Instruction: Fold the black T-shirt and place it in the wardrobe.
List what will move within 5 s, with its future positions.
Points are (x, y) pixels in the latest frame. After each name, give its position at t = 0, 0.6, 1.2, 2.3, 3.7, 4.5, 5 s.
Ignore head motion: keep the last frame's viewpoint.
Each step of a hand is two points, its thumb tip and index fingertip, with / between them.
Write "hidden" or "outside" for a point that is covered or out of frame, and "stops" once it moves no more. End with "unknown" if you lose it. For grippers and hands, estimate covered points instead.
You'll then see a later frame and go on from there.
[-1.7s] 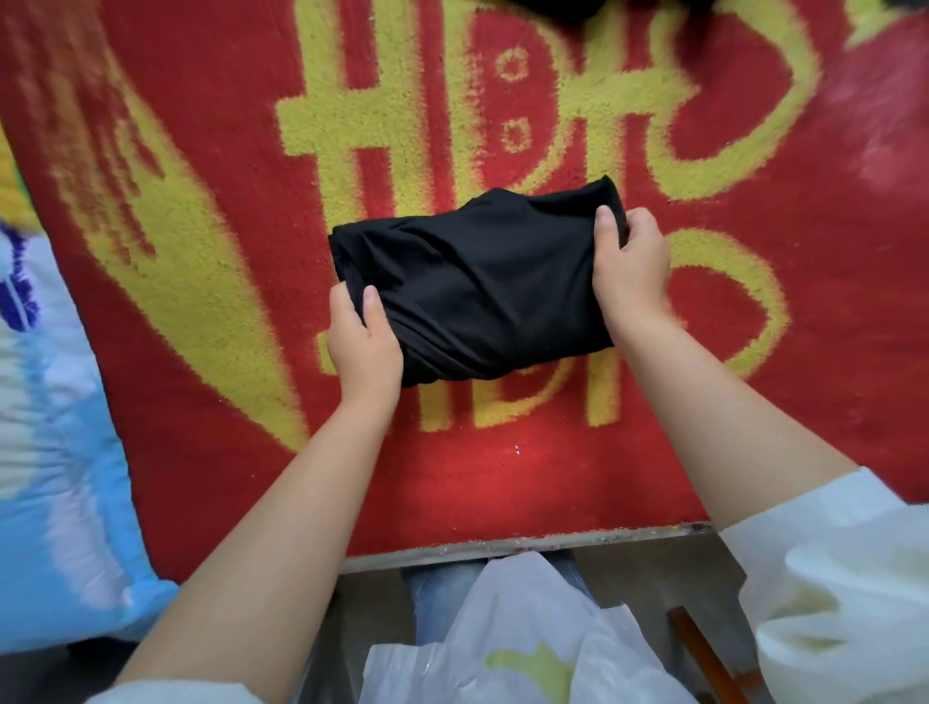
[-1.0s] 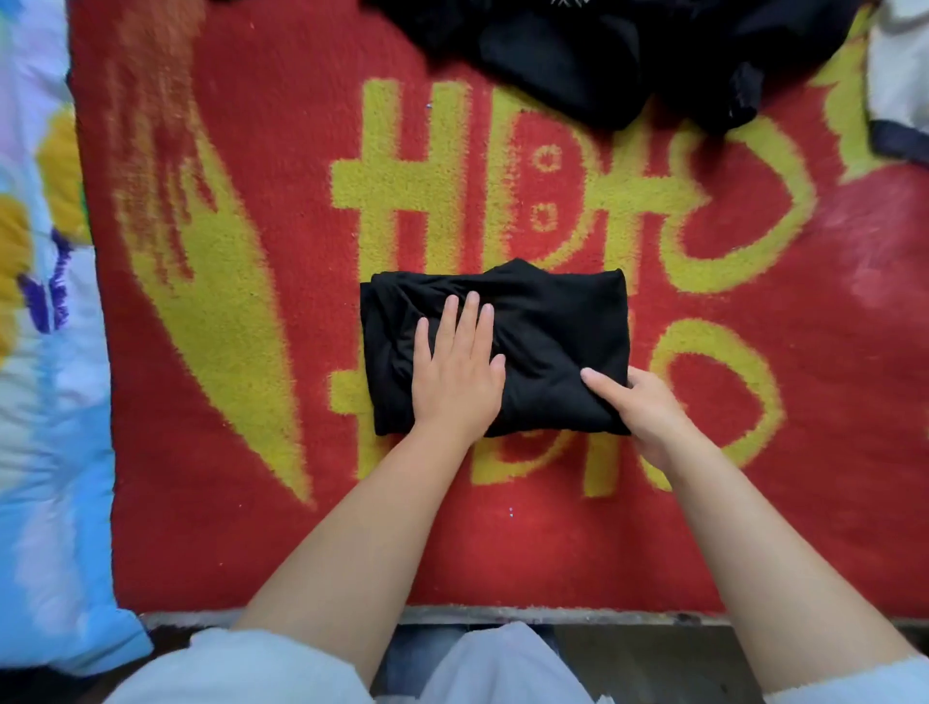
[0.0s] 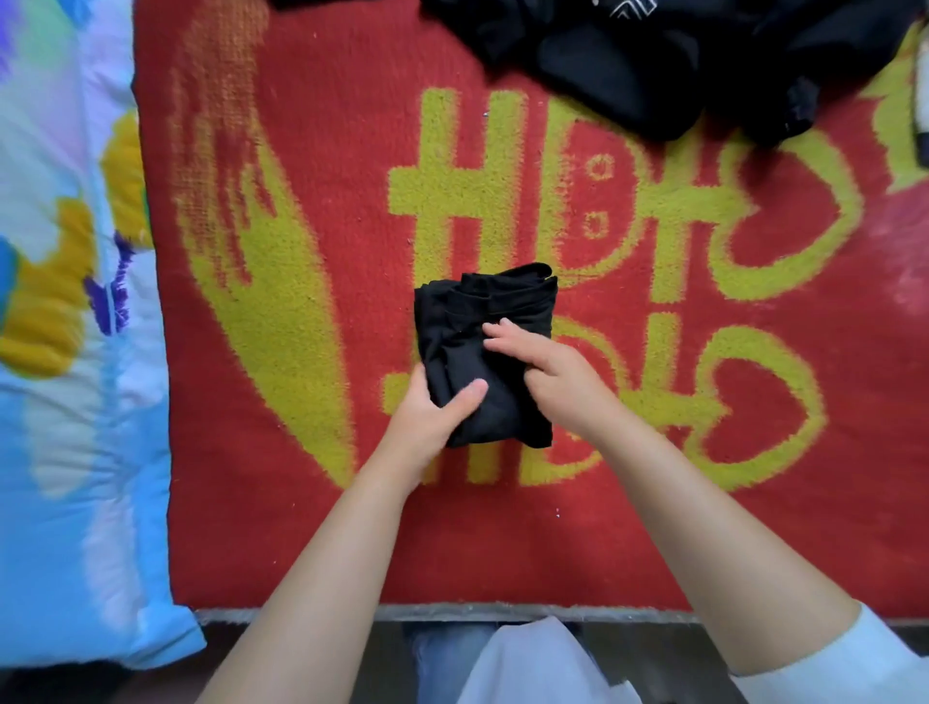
black T-shirt: (486, 359) (470, 482) outside hidden hidden hidden hidden
left hand: (493, 383)/(464, 357) (477, 540)/(451, 468) unknown
right hand: (528, 367)/(479, 330) (472, 430)/(467, 419) outside unknown

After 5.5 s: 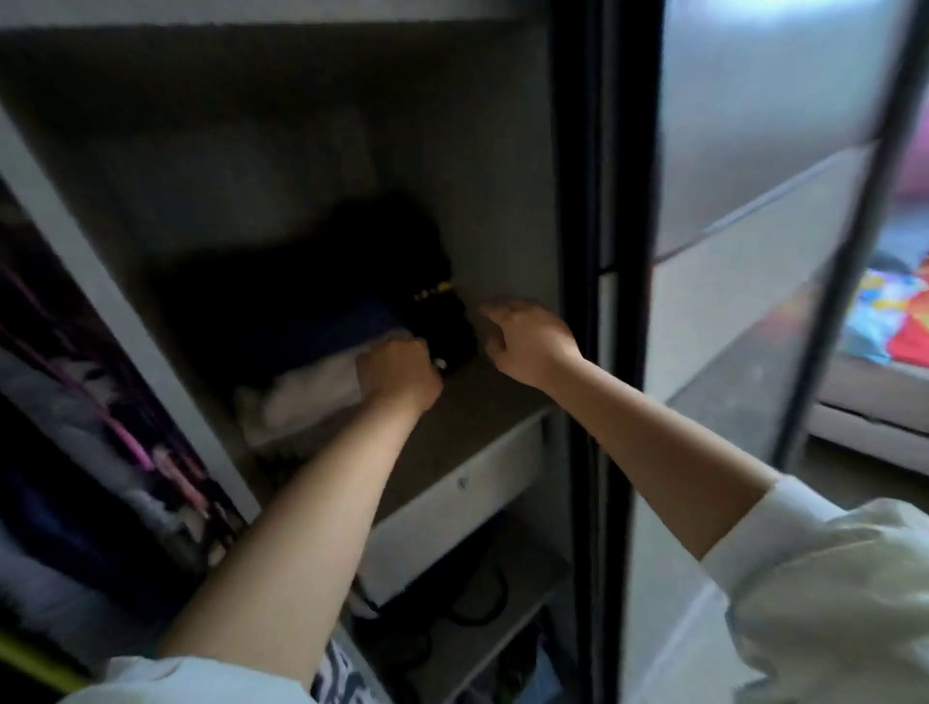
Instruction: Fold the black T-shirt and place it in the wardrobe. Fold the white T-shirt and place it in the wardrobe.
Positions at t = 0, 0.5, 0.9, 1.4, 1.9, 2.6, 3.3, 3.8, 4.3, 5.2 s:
left hand: (427, 361)/(417, 349) (838, 424)/(816, 415) outside outside unknown
right hand: (490, 328)/(477, 295) outside outside unknown

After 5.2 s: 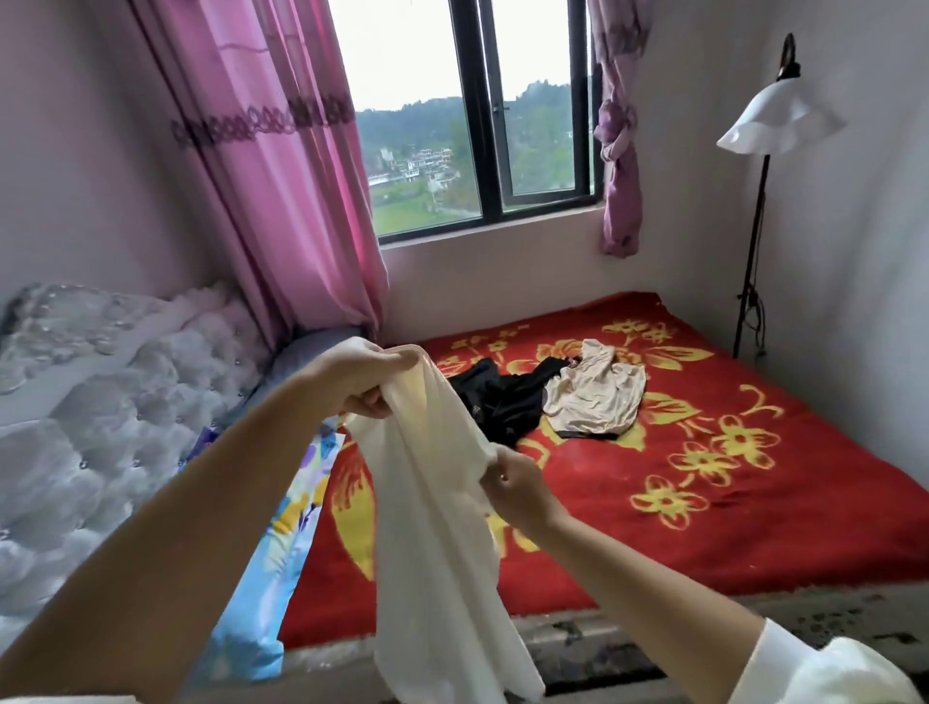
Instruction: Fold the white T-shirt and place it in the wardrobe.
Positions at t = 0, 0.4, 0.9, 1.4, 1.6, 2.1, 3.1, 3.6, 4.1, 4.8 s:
white sleeveless T-shirt: (433, 523) (508, 484) (497, 470) (489, 469) (472, 481) (463, 567) (472, 447) (503, 524) (511, 529) (469, 359)
left hand: (420, 359)/(399, 384) (431, 429)/(407, 441) (441, 448)/(433, 439) (374, 425)/(366, 433) (369, 429)/(360, 432) (376, 495)/(357, 494) (477, 480)/(471, 491) (500, 471)/(496, 475) (503, 458)/(486, 453) (412, 320)/(402, 321)
right hand: (464, 443)/(472, 472) (524, 452)/(541, 456) (541, 363)/(530, 361) (562, 437)/(567, 423) (579, 452)/(597, 450) (579, 464)/(592, 468) (545, 419)/(538, 412) (584, 488)/(596, 485) (573, 498)/(581, 500) (525, 325)/(522, 330)

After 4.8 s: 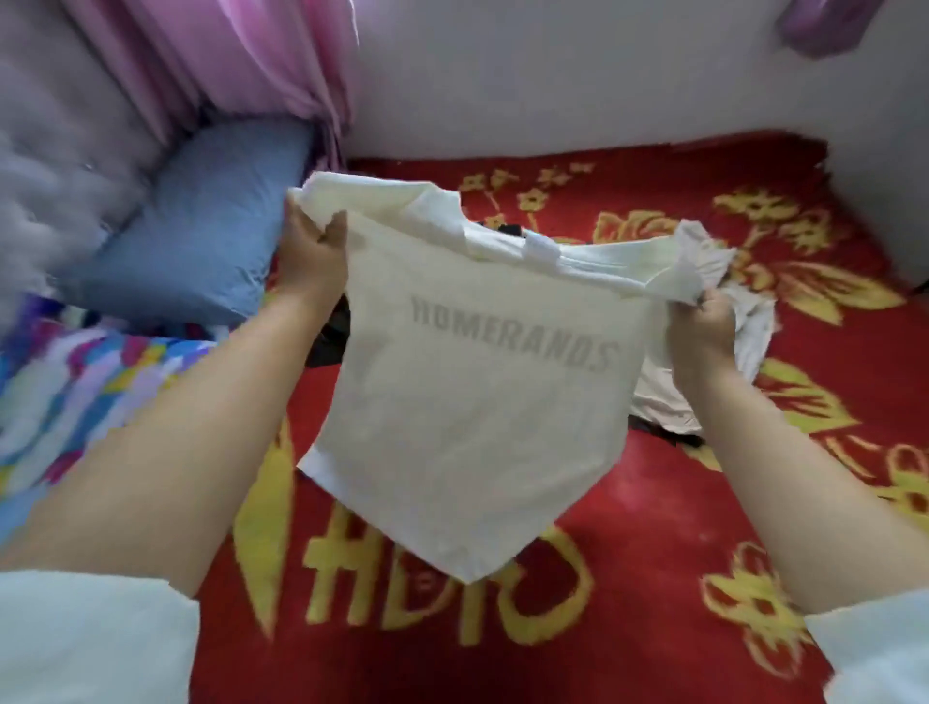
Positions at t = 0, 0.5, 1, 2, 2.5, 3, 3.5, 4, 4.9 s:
white sleeveless T-shirt: (479, 377) outside outside (470, 520) (476, 510) (490, 550) (470, 553) (462, 638) outside
left hand: (336, 207)/(312, 196) (185, 701)/(222, 652) outside (361, 398)/(361, 400) (381, 401)/(379, 405) (390, 452)/(363, 437) outside outside outside
right hand: (662, 286)/(650, 300) outside outside (586, 403)/(590, 412) (571, 399)/(584, 403) (572, 417)/(595, 404) (634, 682)/(643, 688) outside outside

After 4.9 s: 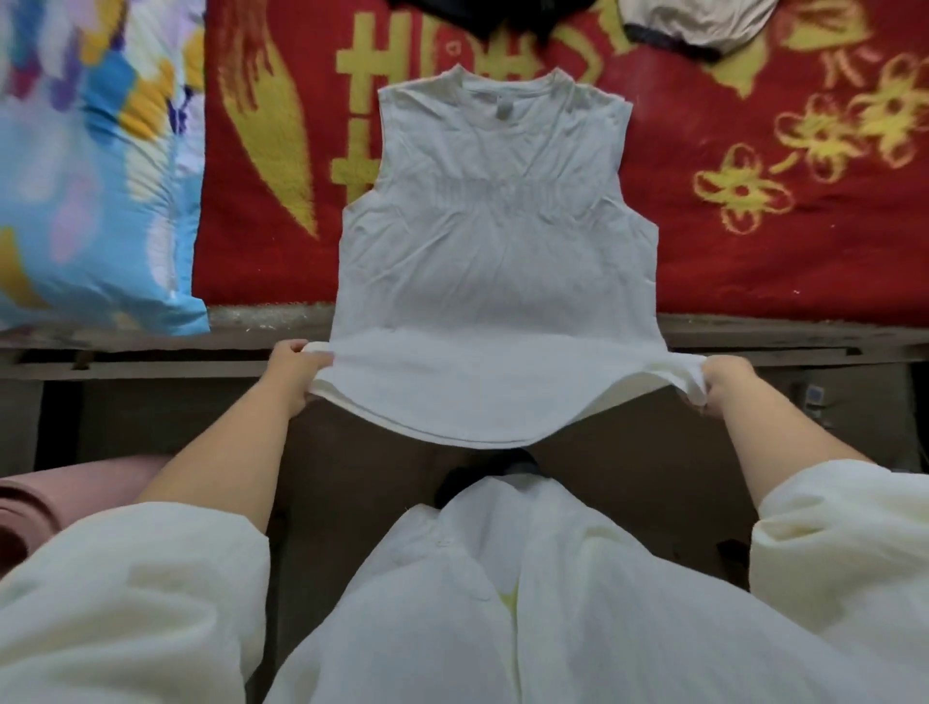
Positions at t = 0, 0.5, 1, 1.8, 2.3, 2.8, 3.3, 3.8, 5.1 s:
white sleeveless T-shirt: (501, 269) (526, 169) (523, 145) (515, 153) (503, 157) (507, 168) (492, 181) (538, 159) (492, 130)
left hand: (333, 356)/(310, 340) (317, 141)/(316, 141) (360, 69)/(358, 42) (387, 152)/(354, 149) (335, 239)/(346, 248) (346, 237)/(334, 211) (507, 235)/(517, 218) (593, 176)/(598, 176) (479, 22)/(493, 33)
right hand: (700, 364)/(689, 366) (743, 195)/(745, 188) (691, 110)/(688, 97) (572, 113)/(582, 105) (511, 204)/(502, 194) (589, 247)/(597, 226) (649, 251)/(647, 248) (661, 256)/(667, 267) (515, 241)/(522, 243)

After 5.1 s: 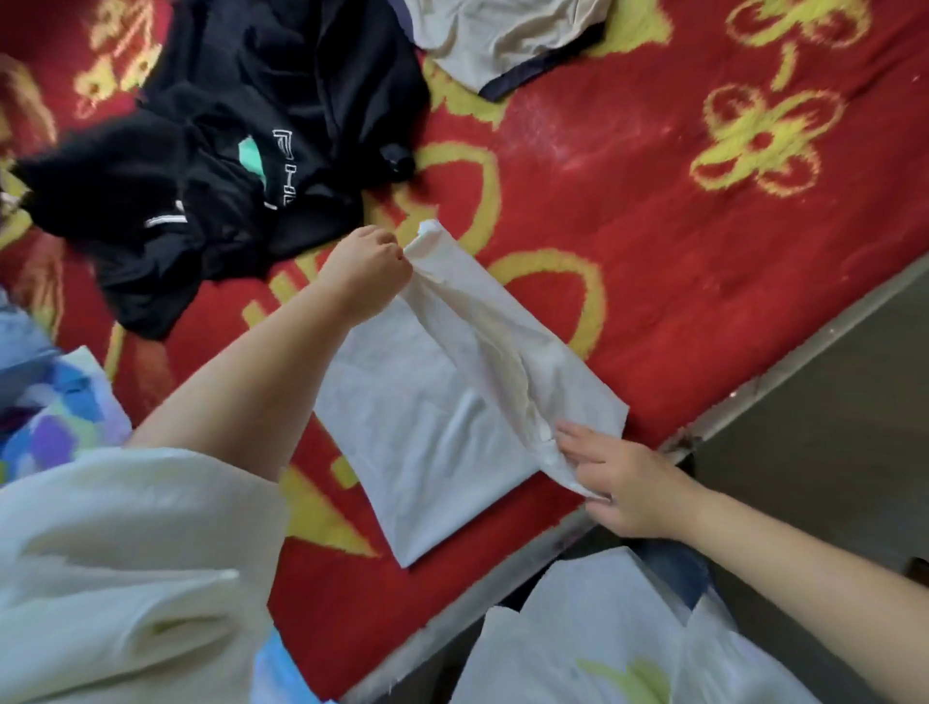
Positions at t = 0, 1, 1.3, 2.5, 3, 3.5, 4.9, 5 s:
white sleeveless T-shirt: (457, 392) (410, 399) (399, 398) (370, 365) (392, 349) stops
left hand: (349, 291)/(372, 290) (286, 388)/(299, 348) (346, 476)/(365, 452) (253, 443)/(316, 407) (306, 378)/(304, 381) (285, 380)/(282, 366) (341, 408)/(318, 423) (341, 407)/(320, 423)
right hand: (587, 495)/(600, 500) (398, 605)/(396, 566) (499, 490)/(482, 472) (450, 345)/(429, 331) (404, 281)/(415, 268) (414, 268)/(413, 264) (434, 324)/(455, 306) (431, 335)/(437, 326)

